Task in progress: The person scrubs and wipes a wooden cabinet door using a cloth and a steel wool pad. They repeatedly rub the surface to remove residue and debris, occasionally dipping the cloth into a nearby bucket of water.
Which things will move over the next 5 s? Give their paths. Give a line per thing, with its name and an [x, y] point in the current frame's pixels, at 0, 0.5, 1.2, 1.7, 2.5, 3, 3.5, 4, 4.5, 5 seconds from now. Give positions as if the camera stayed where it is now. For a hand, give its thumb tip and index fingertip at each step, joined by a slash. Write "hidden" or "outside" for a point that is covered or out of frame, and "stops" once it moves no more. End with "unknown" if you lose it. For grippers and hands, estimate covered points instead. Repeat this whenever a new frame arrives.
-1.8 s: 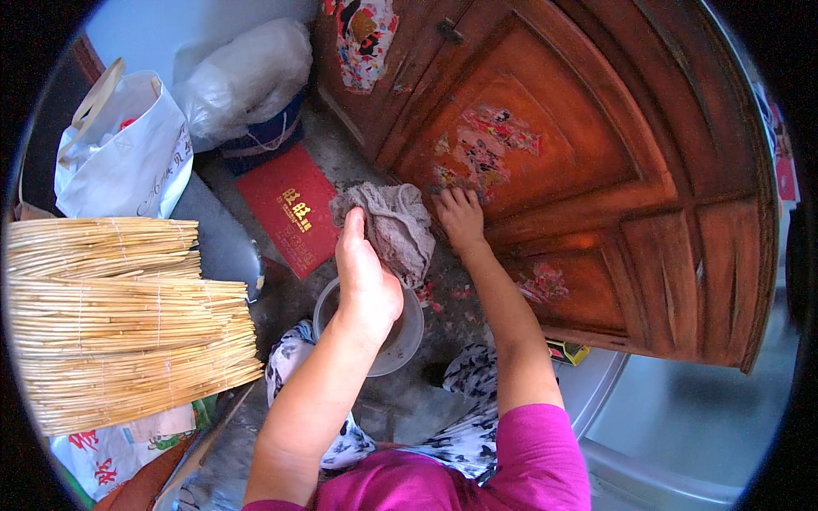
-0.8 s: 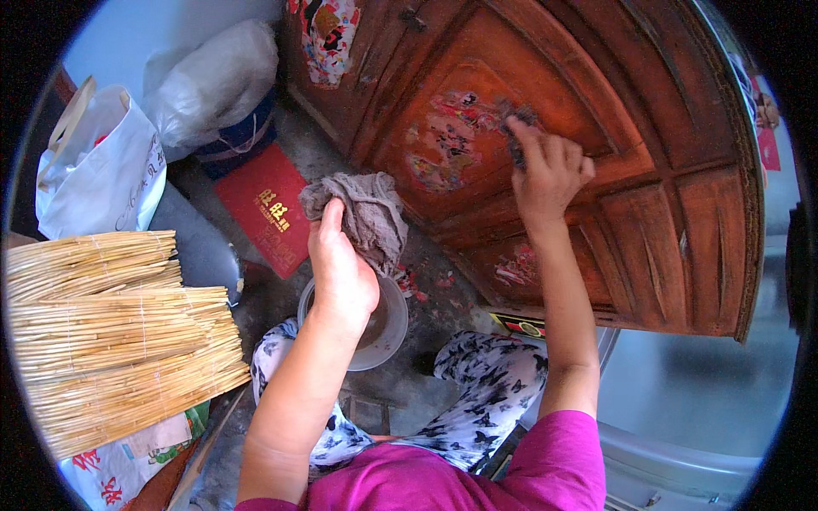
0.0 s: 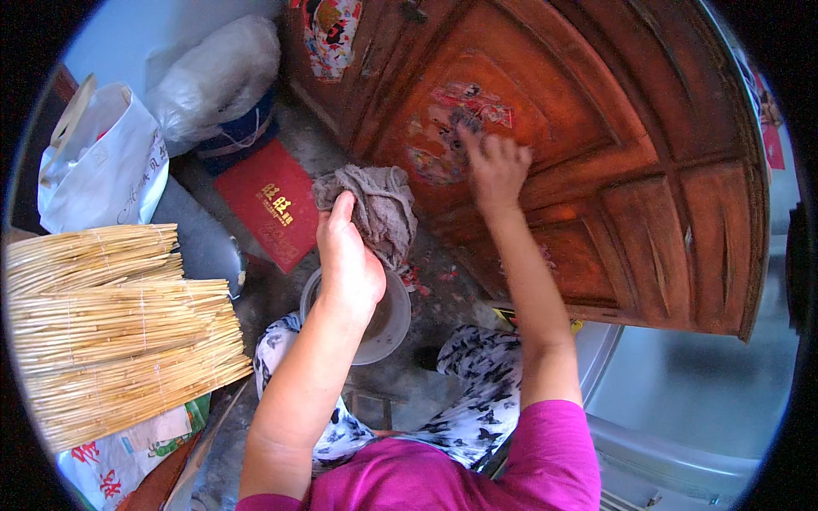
grey-brown cloth: [376, 211] [363, 207] [360, 204] [365, 203] [361, 209] [358, 206] [361, 203] [362, 202] [367, 203] [371, 203]
steel wool pad: [465, 123] [473, 104] hidden hidden hidden hidden hidden hidden hidden hidden
left hand: [338, 191]/[361, 175] [333, 190]/[343, 173] [320, 187]/[342, 170] [329, 183]/[352, 168] [325, 188]/[347, 173] [326, 185]/[351, 170] [330, 184]/[351, 168] [323, 183]/[345, 166] [327, 185]/[349, 168] [334, 185]/[357, 170]
right hand: [478, 153]/[462, 129] [482, 131]/[465, 104] [357, 305]/[353, 285] [366, 329]/[358, 312] [417, 190]/[413, 162] [348, 316]/[344, 308] [364, 342]/[352, 318] [475, 149]/[483, 101] [460, 147]/[452, 105] [465, 156]/[444, 124]

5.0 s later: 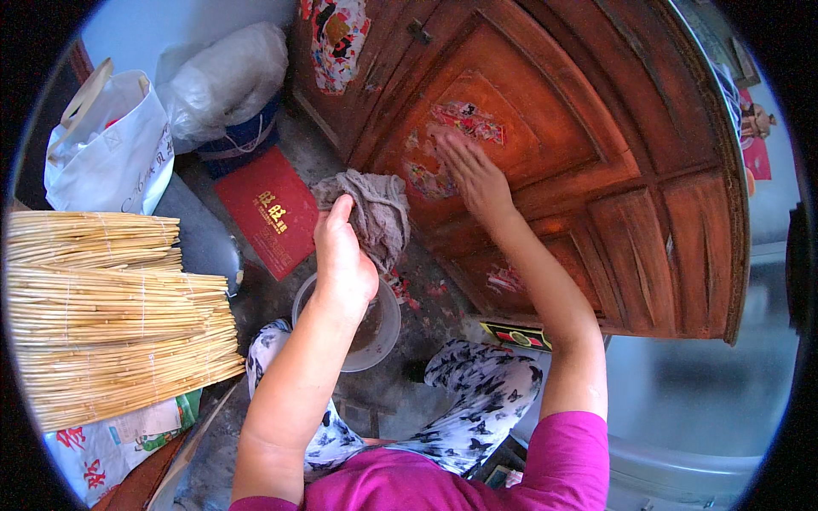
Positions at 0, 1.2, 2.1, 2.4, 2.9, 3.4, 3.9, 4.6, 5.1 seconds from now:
grey-brown cloth: [374, 212] [414, 211] [527, 282] [543, 286] stops
left hand: [341, 192]/[364, 179] [410, 202]/[404, 183] [422, 146]/[415, 142] [432, 162]/[424, 157] [421, 150]/[412, 136] [421, 148]/[414, 142] [425, 165]/[417, 161] [411, 134]/[415, 137] [418, 133]/[420, 139]
right hand: [464, 174]/[446, 142] [456, 225]/[462, 193] [551, 276]/[537, 261] [566, 282]/[552, 268] [566, 276]/[550, 262] stops

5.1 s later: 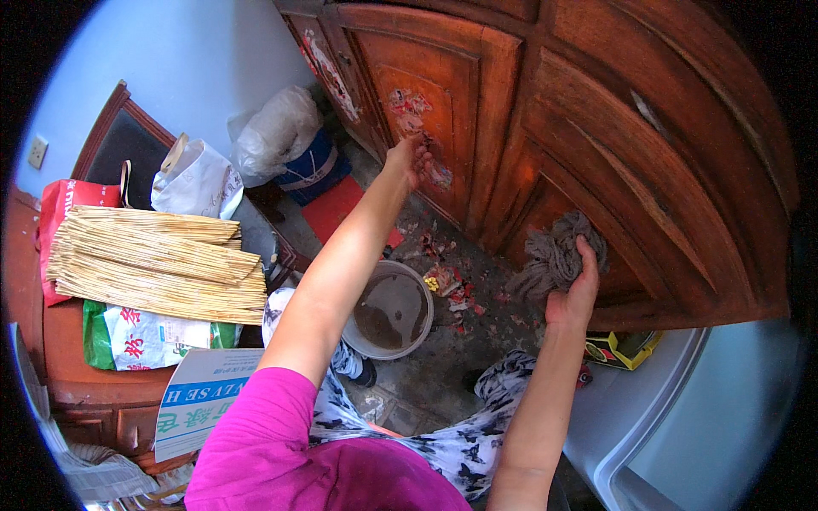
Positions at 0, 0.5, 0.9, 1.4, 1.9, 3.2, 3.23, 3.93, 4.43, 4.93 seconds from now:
left hand: [416, 133]/[421, 138] [424, 158]/[428, 161] [415, 135]/[423, 143] [428, 139]/[424, 145] [431, 150]/[421, 149] [432, 168]/[420, 149] [431, 161]/[415, 141] [422, 151]/[414, 141] [431, 171]/[426, 154] [426, 150]/[417, 145]

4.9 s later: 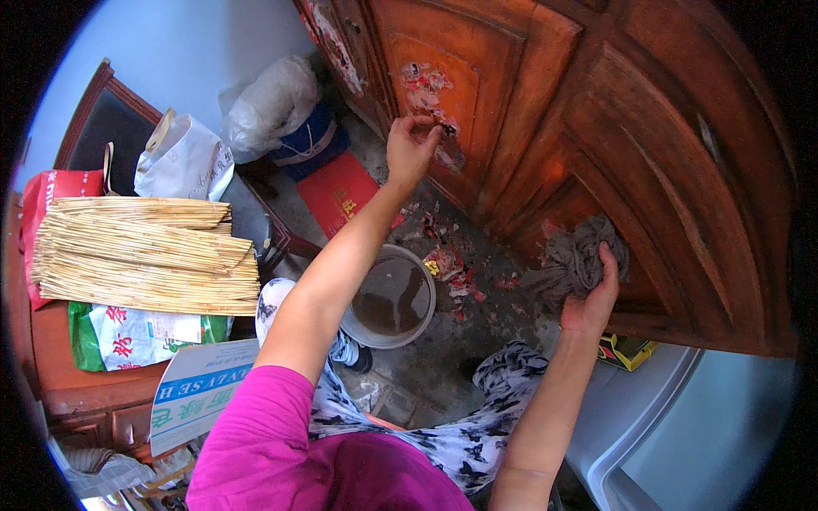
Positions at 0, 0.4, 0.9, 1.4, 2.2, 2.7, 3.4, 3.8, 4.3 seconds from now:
left hand: [437, 130]/[427, 123] [441, 122]/[438, 126] [445, 137]/[435, 126] [449, 131]/[439, 127] [465, 186]/[460, 170] [440, 147]/[432, 129] [430, 130]/[424, 126] [442, 152]/[438, 143] [438, 136]/[430, 130]

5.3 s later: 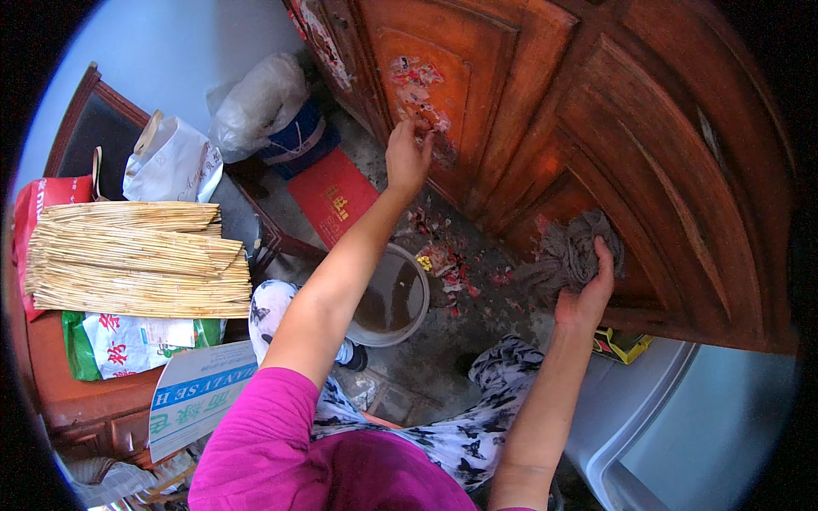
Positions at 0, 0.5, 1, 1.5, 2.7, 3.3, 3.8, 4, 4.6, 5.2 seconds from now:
grey-brown cloth: [570, 254] [569, 253] [569, 252] [573, 251] [570, 254] [565, 250] [462, 41] [448, 72] [431, 44] [446, 163]
left hand: [429, 136]/[423, 128] [431, 181]/[425, 169] [424, 122]/[406, 108] [425, 113]/[409, 100] [430, 120]/[428, 123] [440, 205]/[437, 191] [425, 196]/[432, 190] [409, 187]/[415, 182] [380, 182]/[389, 178] [375, 182]/[383, 177]
right hand: [602, 238]/[591, 225] [601, 236]/[590, 224] [602, 237]/[591, 226] [603, 238]/[585, 225] [604, 235]/[594, 216] [586, 236]/[587, 233] [469, 78]/[443, 28] [426, 98]/[393, 66] [434, 51]/[396, 35] [429, 189]/[424, 187]

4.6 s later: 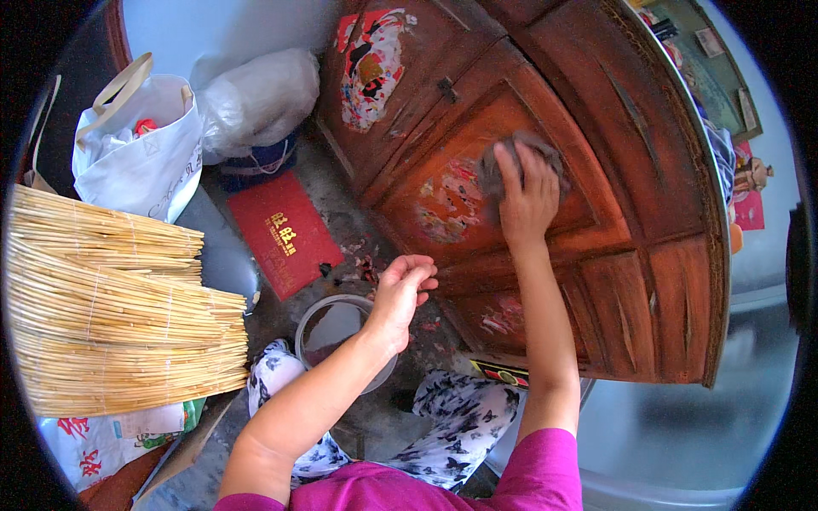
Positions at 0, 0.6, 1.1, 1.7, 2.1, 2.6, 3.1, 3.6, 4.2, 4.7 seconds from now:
grey-brown cloth: [519, 171] [423, 228] [450, 138] [470, 69] [539, 168] [527, 109] [449, 115] [429, 153] [405, 182] [465, 180]
left hand: [426, 266]/[429, 261] [416, 262]/[420, 258] [419, 261]/[422, 256] [416, 257]/[420, 253] [426, 263]/[431, 260] [426, 265]/[431, 261] [419, 260]/[424, 257] [409, 257]/[412, 252] [407, 251]/[406, 242] [414, 255]/[404, 242]
right hand: [512, 172]/[499, 147] [403, 250]/[395, 245] [437, 157]/[425, 139] [456, 72]/[440, 52] [563, 180]/[552, 148] [550, 110]/[535, 77] [458, 106]/[443, 88] [429, 160]/[418, 142] [412, 192]/[405, 184] [473, 189]/[465, 175]

